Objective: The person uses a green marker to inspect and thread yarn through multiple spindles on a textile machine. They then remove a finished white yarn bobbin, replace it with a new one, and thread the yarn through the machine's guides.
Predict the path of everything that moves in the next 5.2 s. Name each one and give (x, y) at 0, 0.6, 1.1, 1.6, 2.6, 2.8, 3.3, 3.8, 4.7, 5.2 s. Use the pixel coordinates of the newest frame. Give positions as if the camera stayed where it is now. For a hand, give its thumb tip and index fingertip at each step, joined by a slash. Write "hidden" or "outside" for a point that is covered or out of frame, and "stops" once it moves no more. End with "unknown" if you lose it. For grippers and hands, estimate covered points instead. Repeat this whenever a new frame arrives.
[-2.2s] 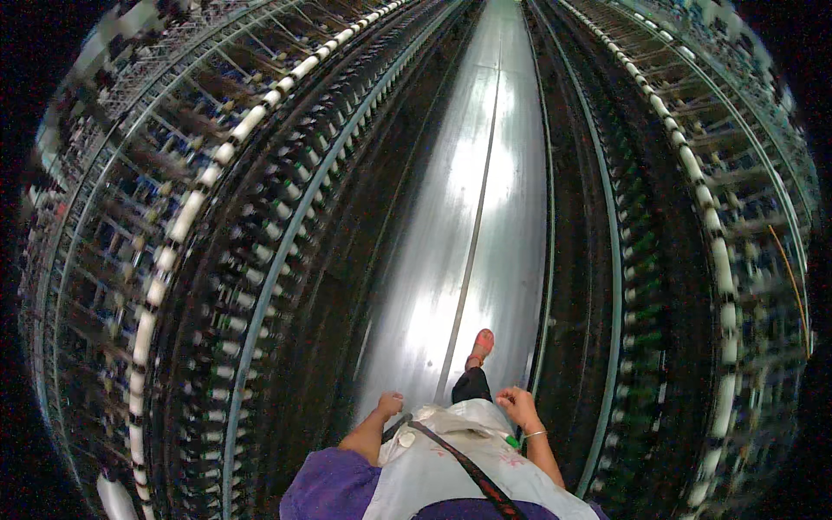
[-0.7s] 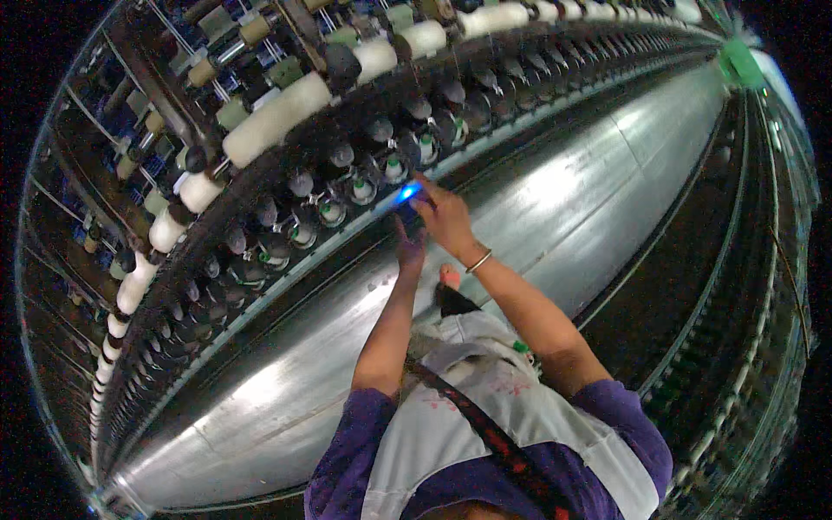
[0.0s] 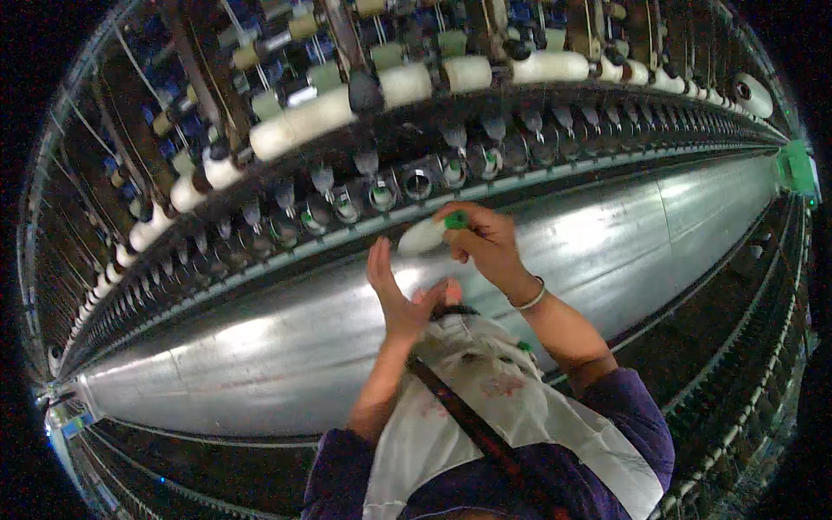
small yarn bobbin on green tube: (428, 233) (373, 282) (398, 284) (406, 286) (382, 298) (387, 289) (310, 307) (286, 292) (411, 182) (411, 177)
left hand: (436, 278)/(401, 248) (397, 300)/(383, 285) (407, 300)/(383, 279) (422, 309)/(405, 293) (396, 317)/(389, 301) (399, 312)/(388, 288) (323, 315)/(305, 300) (266, 285)/(273, 282) (421, 185)/(402, 171) (424, 181)/(408, 170)
right hand: (441, 238)/(433, 224) (437, 222)/(437, 220) (423, 262)/(421, 250) (522, 204)/(515, 202) (488, 329)/(480, 319) (460, 311)/(452, 296) (525, 230)/(524, 230) (437, 207)/(425, 175) (518, 223)/(518, 223) (493, 265)/(490, 266)

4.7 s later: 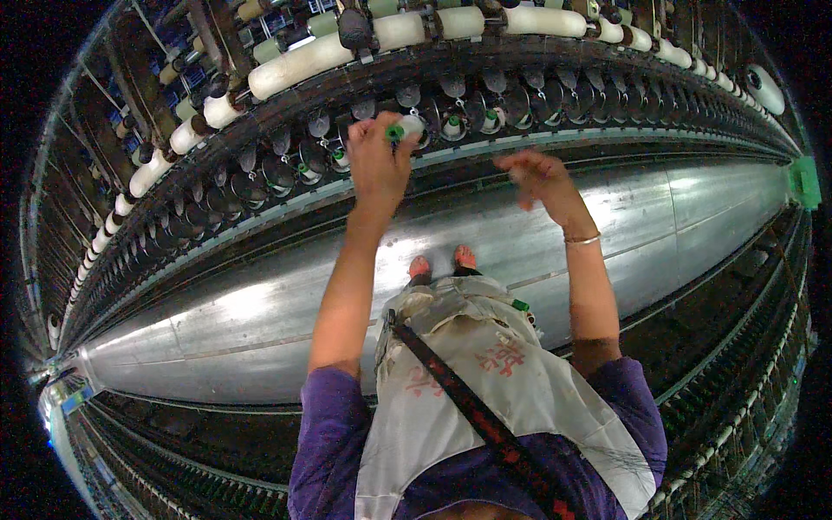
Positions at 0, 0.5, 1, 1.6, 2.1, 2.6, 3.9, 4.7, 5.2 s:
left hand: (416, 134)/(398, 120) (419, 130)/(403, 119) (423, 129)/(422, 106) (434, 208)/(416, 170) (427, 253)/(431, 235) (452, 109)/(440, 76) (405, 211)/(398, 212) (365, 366)/(360, 368) (316, 377)/(325, 377)
right hand: (515, 179)/(516, 180) (488, 220)/(485, 220) (487, 154)/(480, 160) (403, 26)/(391, 39) (419, 157)/(421, 159) outside (415, 251)/(404, 191) (343, 290)/(338, 287) (289, 342)/(289, 336)

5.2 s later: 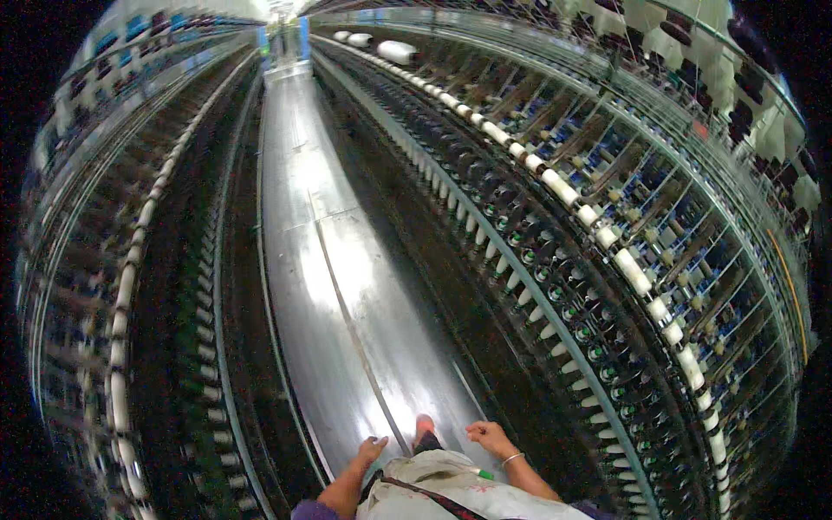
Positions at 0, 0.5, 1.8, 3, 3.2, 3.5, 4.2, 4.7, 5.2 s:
left hand: (387, 440)/(379, 443) (393, 377)/(398, 380) (408, 442)/(408, 443) (442, 514)/(439, 513) outside outside unknown
right hand: (465, 434)/(465, 429) (409, 332)/(411, 327) (457, 502)/(461, 502) outside outside outside unknown

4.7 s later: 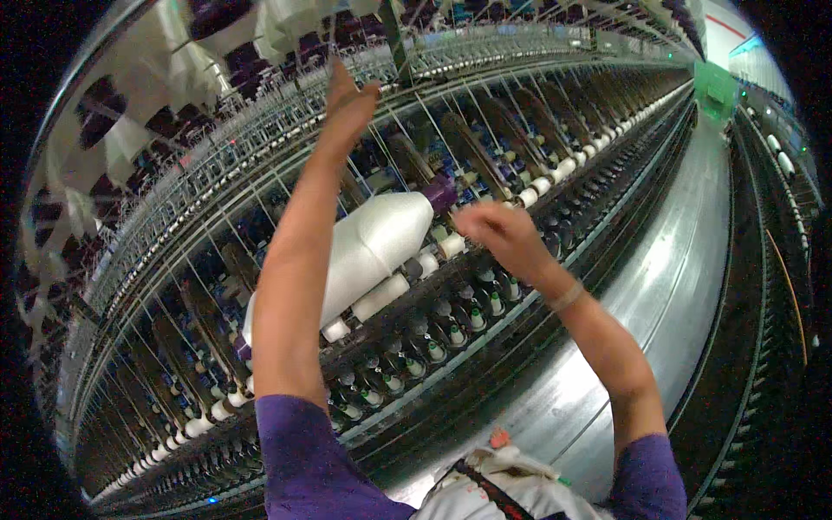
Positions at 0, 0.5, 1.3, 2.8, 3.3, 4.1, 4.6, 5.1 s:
nearly empty roving bobbin on purple tube: hidden hidden hidden hidden (280, 32) (496, 246) (501, 175) (526, 169)
left hand: (373, 83)/(336, 60) (339, 123)/(322, 92) (350, 167)/(335, 148) (348, 144)/(332, 131) (321, 47)/(300, 48) (566, 347)/(569, 358) (572, 427)/(570, 427) (376, 333)/(358, 322)
right hand: (469, 227)/(461, 219) (323, 80)/(332, 73) (338, 57)/(362, 43) (324, 91)/(337, 88) (303, 25)/(320, 7) (614, 286)/(604, 260) (573, 138)/(558, 122) (456, 224)/(425, 187)

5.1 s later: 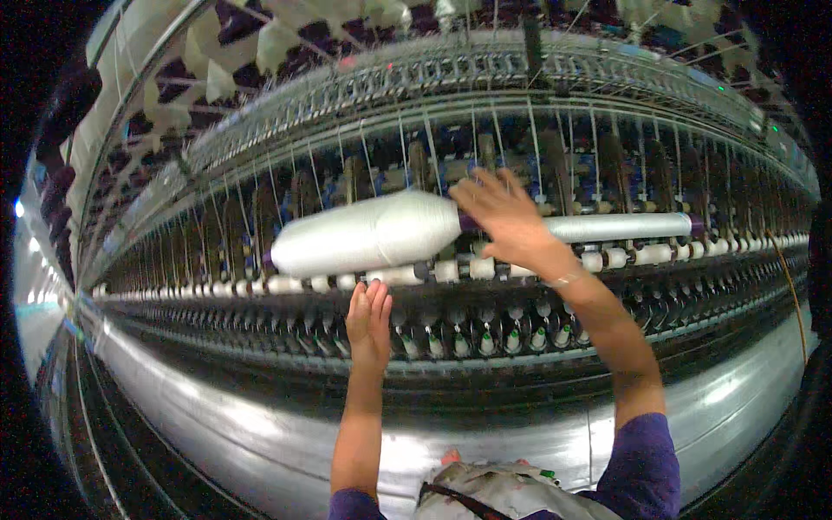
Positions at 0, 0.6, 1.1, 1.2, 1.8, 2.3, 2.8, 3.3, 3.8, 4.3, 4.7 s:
full white roving bobbin on purple tube: (368, 234) (424, 242) (440, 92) (425, 49) outside outside outside outside outside outside outside
left hand: (364, 302)/(367, 284) (365, 245)/(357, 198) (365, 70)/(358, 40) (371, 68)/(362, 39) (441, 287)/(458, 243) (392, 275)/(403, 239) (385, 272)/(392, 242) outside outside outside outside
right hand: (492, 248)/(471, 198) (460, 381)/(473, 339) (477, 249)/(480, 220) (470, 190)/(471, 168) (418, 11)/(425, 11) (406, 16)/(411, 16) outside (396, 7)/outside (391, 13)/outside (376, 19)/(395, 9) (377, 27)/(387, 16)

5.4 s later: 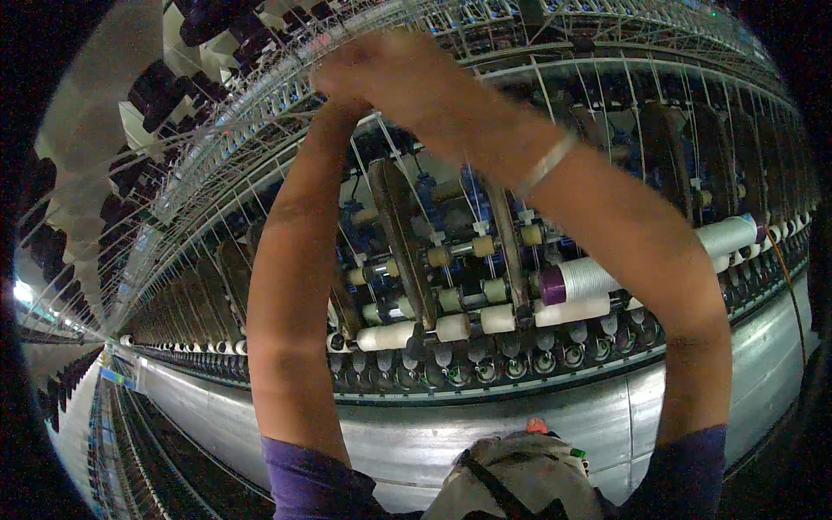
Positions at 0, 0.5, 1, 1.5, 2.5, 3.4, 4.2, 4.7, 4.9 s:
white roving strand: hidden (384, 114) (379, 118) (374, 122) (471, 221) (423, 183) (548, 201) (541, 180) (536, 173)
left hand: (401, 54)/(399, 67) (315, 21)/(345, 9) outside (358, 8)/outside (447, 223)/(453, 213) (402, 187)/(411, 178) (457, 202)/(460, 198) (458, 210)/(468, 208) (461, 215)/(473, 211)
right hand: (377, 107)/(370, 100) (394, 113)/(397, 117) (410, 151)/(415, 130) (386, 120)/(393, 127) (465, 240)/(466, 218) (459, 208)/(465, 204) (586, 200)/(584, 202) (603, 141)/(585, 145) (621, 128)/(564, 113)

